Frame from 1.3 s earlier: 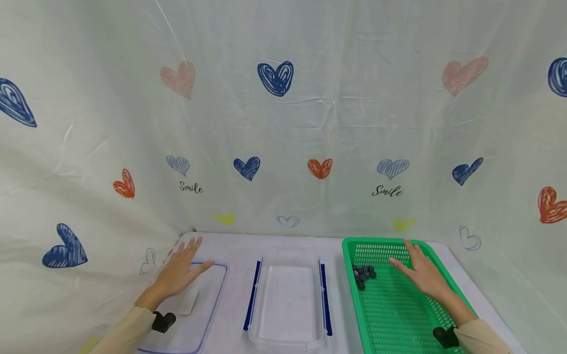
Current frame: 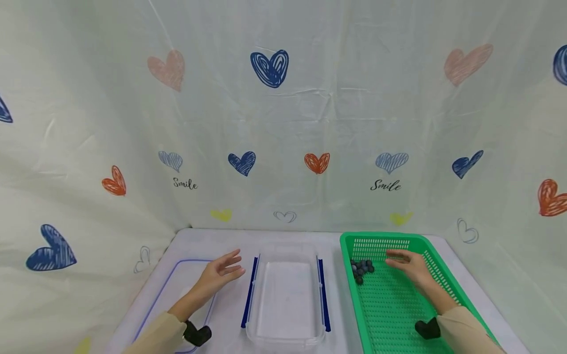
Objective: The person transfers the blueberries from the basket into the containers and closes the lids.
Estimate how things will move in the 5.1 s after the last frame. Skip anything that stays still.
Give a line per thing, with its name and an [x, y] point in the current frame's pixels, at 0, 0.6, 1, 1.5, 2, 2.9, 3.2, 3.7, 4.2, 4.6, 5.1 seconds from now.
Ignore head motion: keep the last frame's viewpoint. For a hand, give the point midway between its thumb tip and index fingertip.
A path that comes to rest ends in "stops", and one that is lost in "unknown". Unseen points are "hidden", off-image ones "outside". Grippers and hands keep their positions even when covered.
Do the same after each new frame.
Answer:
blueberry: [371, 269] [371, 269] [371, 269] [371, 268] [371, 268] [374, 264] [375, 261] [373, 257] [369, 253] [363, 247] [348, 239]
left hand: [238, 262] [249, 271] [254, 273] stops
right hand: [386, 259] [376, 268] [374, 270] [371, 272] [371, 272] [374, 267] [375, 265] [373, 261] [369, 256] [363, 249] [350, 242]

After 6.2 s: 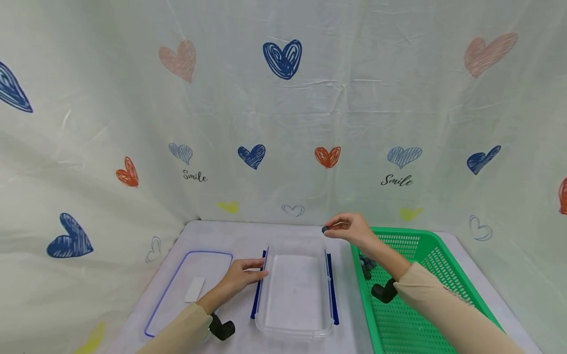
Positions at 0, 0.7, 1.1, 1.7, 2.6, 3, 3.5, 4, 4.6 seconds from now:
blueberry: [324, 229] [309, 237] [304, 244] [302, 253] [303, 272] stops
right hand: [323, 232] [308, 241] [303, 248] [301, 256] [301, 255] [307, 247] [328, 243] [356, 242] [376, 249]

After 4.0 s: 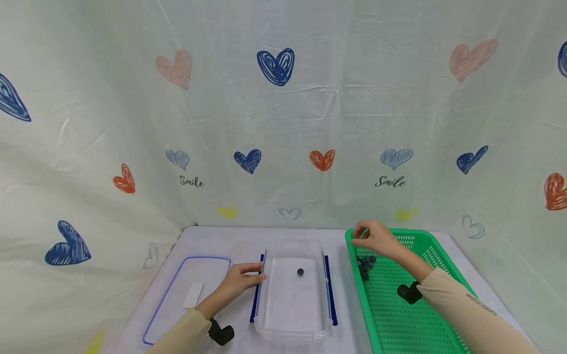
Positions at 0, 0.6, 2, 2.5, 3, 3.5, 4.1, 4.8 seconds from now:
right hand: [352, 243] [372, 249] [381, 255] [379, 256] [377, 258] [375, 261] [374, 262] [378, 256]

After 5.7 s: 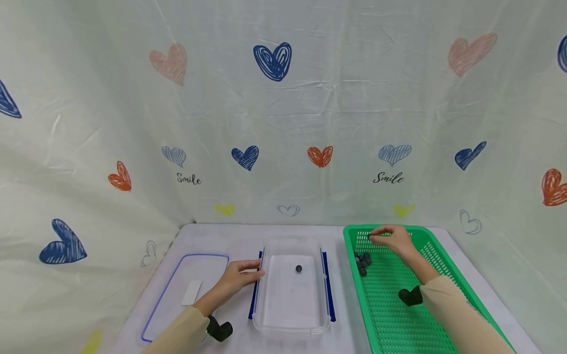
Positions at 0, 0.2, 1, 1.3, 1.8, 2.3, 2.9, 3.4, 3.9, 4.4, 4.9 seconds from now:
blueberry: [369, 236] [366, 234] [349, 226] [342, 226] [326, 223] [315, 226] [304, 234] [297, 241] [294, 248] [294, 253] [295, 258]
right hand: [369, 238] [365, 236] [349, 228] [342, 227] [326, 225] [315, 228] [303, 236] [296, 243] [294, 250] [293, 256] [294, 261]

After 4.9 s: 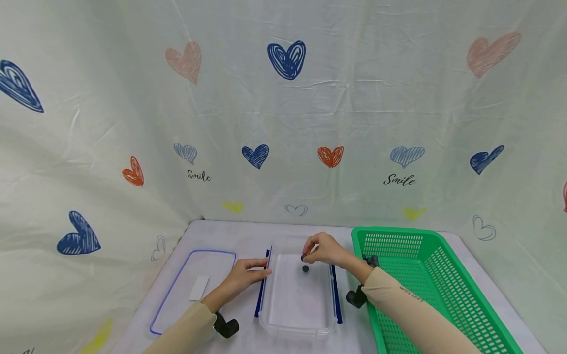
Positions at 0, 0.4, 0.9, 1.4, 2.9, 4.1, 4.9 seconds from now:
right hand: [302, 261] [303, 264] [305, 261] [312, 251] [362, 252] [373, 275] [372, 278]

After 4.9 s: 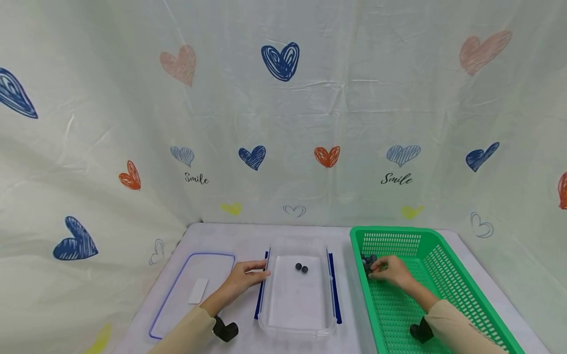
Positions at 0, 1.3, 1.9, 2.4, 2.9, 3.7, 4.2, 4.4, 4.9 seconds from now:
blueberry: [369, 272] [371, 272] [375, 263] [379, 252] [379, 243] [363, 234] [351, 231] [346, 229] [334, 228]
right hand: [371, 278] [372, 276] [376, 270] [380, 257] [378, 246] [363, 236] [351, 233] [346, 232] [334, 232]

